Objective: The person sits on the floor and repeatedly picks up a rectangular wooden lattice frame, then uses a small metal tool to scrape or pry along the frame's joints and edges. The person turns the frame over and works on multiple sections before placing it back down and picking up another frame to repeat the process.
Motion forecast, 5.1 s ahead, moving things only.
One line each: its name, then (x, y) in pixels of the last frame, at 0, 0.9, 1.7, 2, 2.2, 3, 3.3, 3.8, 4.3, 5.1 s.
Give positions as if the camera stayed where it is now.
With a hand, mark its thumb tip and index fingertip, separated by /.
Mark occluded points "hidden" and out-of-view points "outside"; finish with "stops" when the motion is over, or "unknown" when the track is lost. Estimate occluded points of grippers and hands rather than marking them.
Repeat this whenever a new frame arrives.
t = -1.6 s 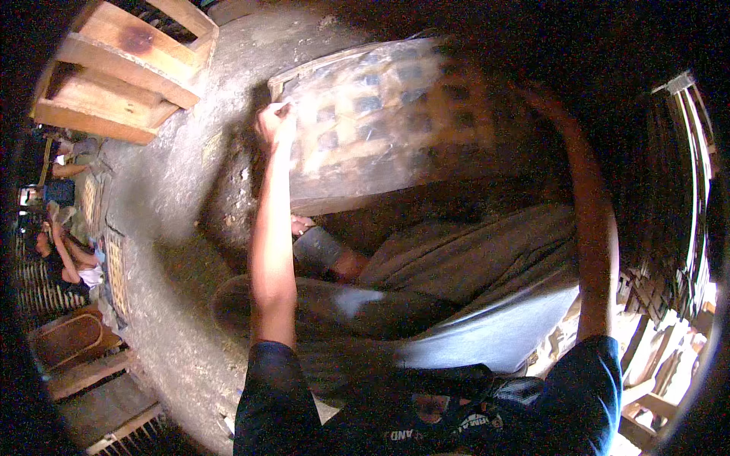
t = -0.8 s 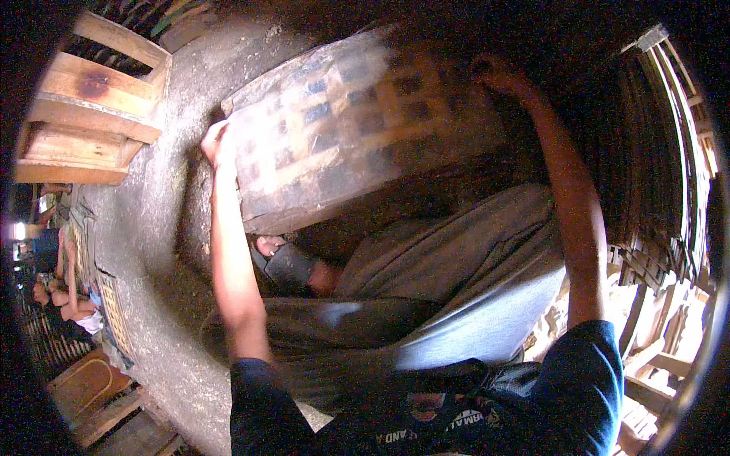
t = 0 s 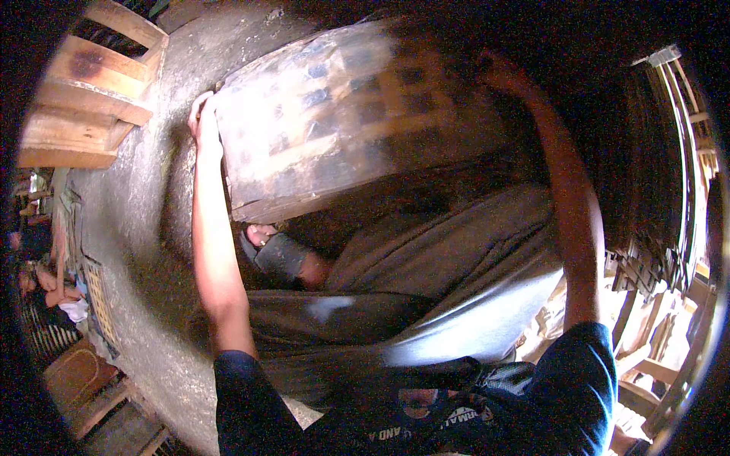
translucent plastic sheet: (351, 112) (338, 119) (340, 108) (340, 111) (334, 112) stops
rectangular wooden lattice frame: hidden hidden hidden hidden hidden hidden (702, 250) (699, 176) hidden hidden
left hand: (218, 98)/(217, 91) (322, 65)/(307, 34) (275, 100)/(250, 77) (261, 107)/(238, 86) (252, 115)/(231, 94) (233, 106)/(216, 88) (213, 122)/(196, 111) (207, 154)/(183, 138) (219, 154)/(193, 132) (242, 157)/(221, 129)
right hand: (480, 79)/(477, 58) (345, 64)/(358, 28) (392, 63)/(399, 36) (395, 62)/(403, 38) (385, 61)/(394, 37) (403, 56)/(414, 34) (581, 272)/(608, 255) (672, 253)/(695, 232) unknown

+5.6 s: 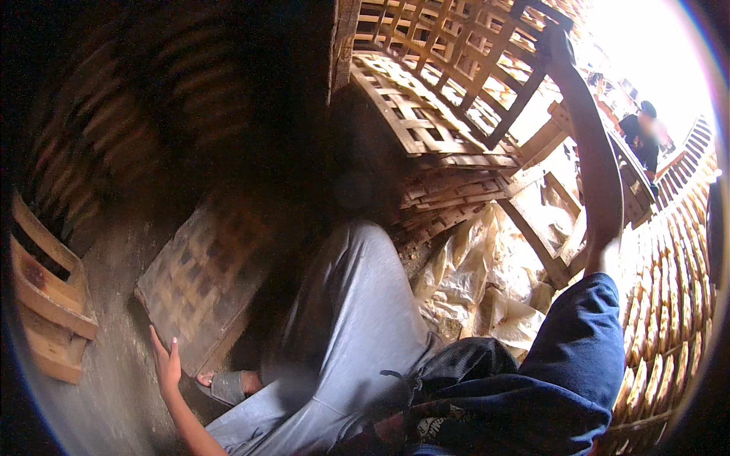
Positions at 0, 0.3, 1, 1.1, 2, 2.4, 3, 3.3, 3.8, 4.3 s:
rectangular wooden lattice frame: (473, 48) (474, 55) (552, 134) (538, 151) (461, 192) (461, 193) (459, 195) (460, 196) (458, 194) (460, 178)
right hand: (522, 32)/(522, 33) (521, 35)/(522, 38) (623, 185)/(615, 187) (614, 218)/(606, 222) (430, 229)/(420, 218) (417, 225)/(409, 225) (415, 222)/(409, 205) (415, 222)/(409, 214) (428, 218)/(432, 213) (416, 202)/(410, 182)

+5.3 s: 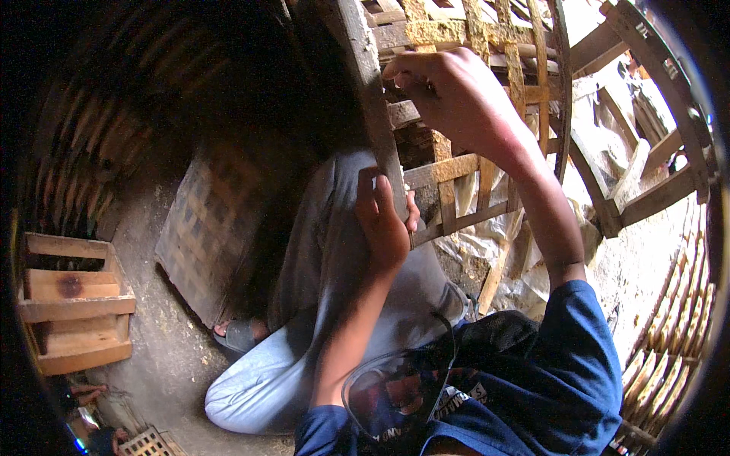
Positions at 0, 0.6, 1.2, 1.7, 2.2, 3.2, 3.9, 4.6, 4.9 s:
rectangular wooden lattice frame: (470, 85) (476, 78) (471, 77) (471, 79) (471, 83) (473, 77) (469, 65) (477, 63) (476, 63)
left hand: (382, 175)/(395, 180) (392, 175)/(404, 181) (397, 177)/(401, 179) (382, 176)/(403, 180) (388, 177)/(402, 177) (388, 177)/(404, 178) stops
right hand: (402, 85)/(400, 79) (402, 71)/(389, 33) (396, 65)/(379, 42) (395, 84)/(388, 72) (410, 97)/(403, 90) (397, 94)/(397, 100) (421, 30)/(429, 27) outside (398, 1)/outside

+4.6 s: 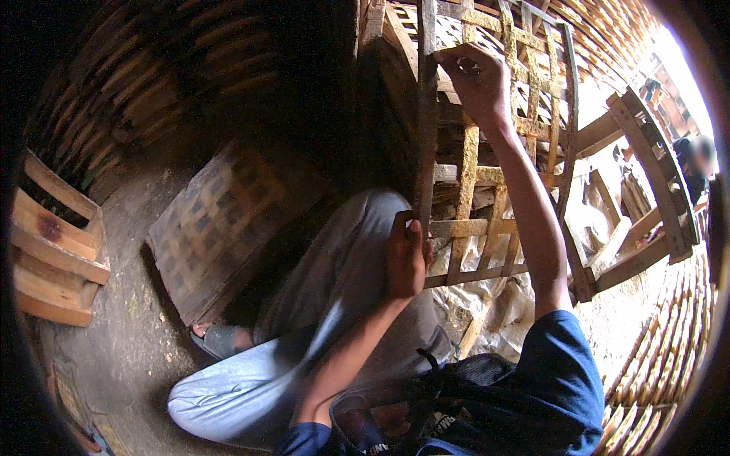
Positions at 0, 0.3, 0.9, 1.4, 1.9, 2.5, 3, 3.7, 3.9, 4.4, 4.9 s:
left hand: (416, 219)/(423, 223) (415, 219)/(421, 222) (423, 227)/(421, 226) (415, 219)/(420, 222) (415, 221)/(420, 224) (413, 220)/(420, 225) (412, 221)/(418, 223) (425, 232)/(419, 224) (426, 237)/(418, 225) (419, 222)/(420, 220) (426, 247)/(410, 223)
right hand: (441, 61)/(438, 55) (456, 76)/(459, 66) (451, 54)/(444, 42) (467, 38)/(462, 44) (448, 78)/(450, 55) (450, 87)/(444, 73) (445, 27)/(432, 27) (465, 58)/(465, 57) (459, 59)/(460, 56) (447, 29)/(444, 27) (452, 64)/(468, 69)

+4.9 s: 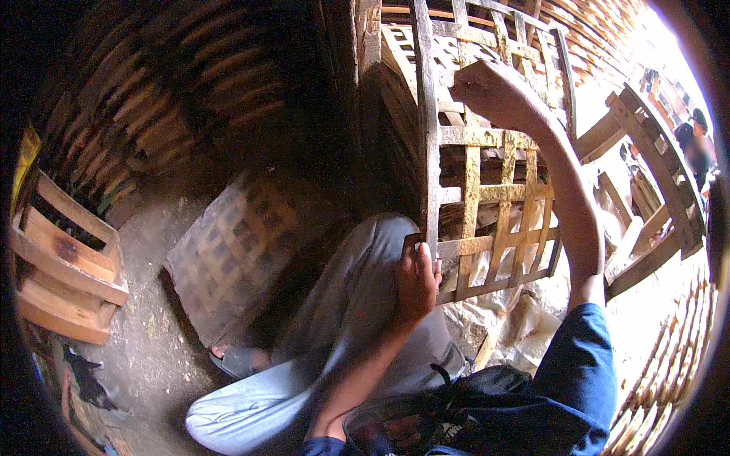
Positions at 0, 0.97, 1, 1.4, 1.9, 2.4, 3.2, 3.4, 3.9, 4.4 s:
rectangular wooden lattice frame: (502, 160) (510, 156) (505, 157) (505, 154) (508, 155) (511, 151) (525, 149) (506, 151) (508, 152) (516, 152)
left hand: (444, 263)/(428, 240) (446, 257)/(430, 242) (444, 261)/(426, 243) (439, 250)/(429, 239) (441, 246)/(433, 239) (441, 245)/(432, 238) (451, 246)/(441, 237) (436, 257)/(424, 242) (441, 254)/(428, 237) (442, 245)/(435, 243)
right hand: (460, 80)/(476, 83) (436, 46)/(437, 35) (432, 47)/(435, 35) (433, 43)/(429, 32) (450, 48)/(451, 44) (444, 8)/outside (456, 16)/(455, 11) (432, 37)/(432, 32) (439, 49)/(435, 42) (446, 67)/(444, 59)

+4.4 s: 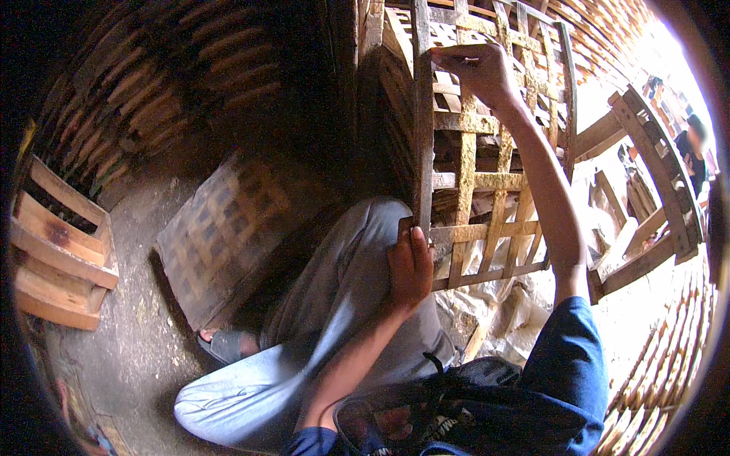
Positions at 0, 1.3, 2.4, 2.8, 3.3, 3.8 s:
right hand: (427, 62)/(426, 54) (440, 51)/(435, 56) (432, 54)/(429, 60) (456, 36)/(457, 47) (435, 45)/(431, 46) (442, 49)/(437, 54)

